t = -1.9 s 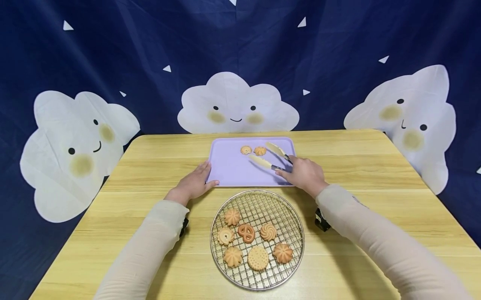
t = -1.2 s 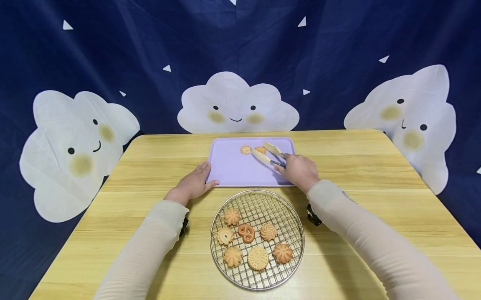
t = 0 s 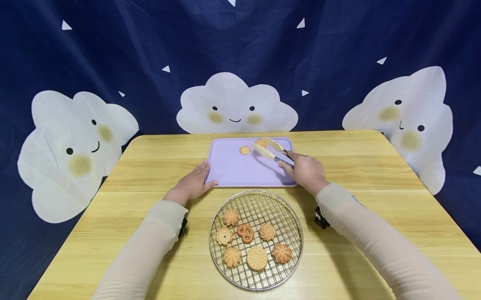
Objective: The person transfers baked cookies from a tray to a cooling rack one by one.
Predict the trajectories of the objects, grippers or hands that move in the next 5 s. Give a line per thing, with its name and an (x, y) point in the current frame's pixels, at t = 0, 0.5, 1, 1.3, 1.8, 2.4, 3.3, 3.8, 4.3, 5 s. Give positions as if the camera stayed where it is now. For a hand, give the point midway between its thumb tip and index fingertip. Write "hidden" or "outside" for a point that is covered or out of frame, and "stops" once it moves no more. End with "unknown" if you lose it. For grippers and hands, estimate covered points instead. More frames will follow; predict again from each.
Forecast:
metal tongs with cream tips: (279, 155) (284, 155) (291, 162) (294, 170) (300, 183) (310, 198) (321, 215) (324, 219) (325, 219) (314, 209)
golden ridged flower cookie: (260, 144) (261, 143) (262, 150) (263, 161) (266, 180) (274, 200) (286, 224) (289, 231) stops
right hand: (282, 157) (289, 159) (296, 166) (301, 174) (307, 187) (317, 200) (330, 216) (332, 220) (332, 219) (320, 210)

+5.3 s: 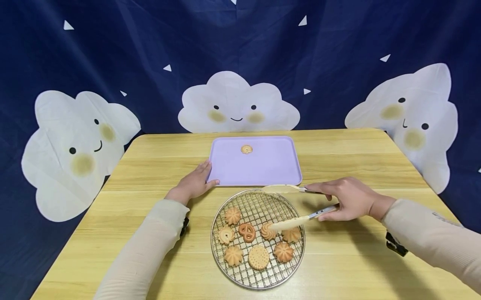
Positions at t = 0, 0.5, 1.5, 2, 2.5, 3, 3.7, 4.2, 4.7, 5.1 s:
metal tongs with cream tips: (307, 204) (294, 194) (275, 167) (269, 162) (264, 157) (264, 156) (263, 153) (261, 153) (265, 161) (273, 166)
pale scalloped cookie with a hole: (247, 149) (247, 149) (247, 149) (247, 149) (247, 149) (246, 149) (245, 146) (239, 144) (239, 154) (244, 162)
right hand: (312, 204) (299, 194) (278, 168) (272, 162) (266, 159) (265, 158) (265, 156) (264, 156) (270, 165) (279, 170)

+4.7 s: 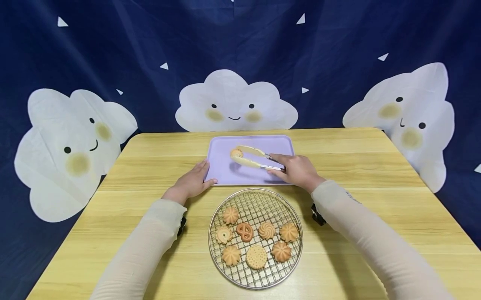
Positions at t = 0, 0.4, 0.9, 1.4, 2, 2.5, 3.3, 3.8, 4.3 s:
metal tongs with cream tips: (263, 160) (271, 166) (279, 176) (284, 186) (284, 196) (286, 201) (284, 195) (281, 187) (280, 171)
pale scalloped cookie with a hole: (237, 153) (242, 162) (248, 175) (251, 189) (252, 204) (253, 210) stops
right hand: (268, 164) (277, 169) (285, 179) (290, 188) (290, 197) (291, 202) (289, 196) (285, 188) (285, 174)

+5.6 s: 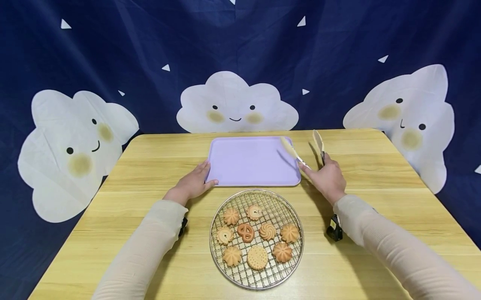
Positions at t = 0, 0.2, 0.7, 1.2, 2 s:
metal tongs with cream tips: (312, 157) (316, 157) (323, 158) (324, 159) hidden
right hand: (313, 158) (318, 159) (326, 158) (327, 160) unknown

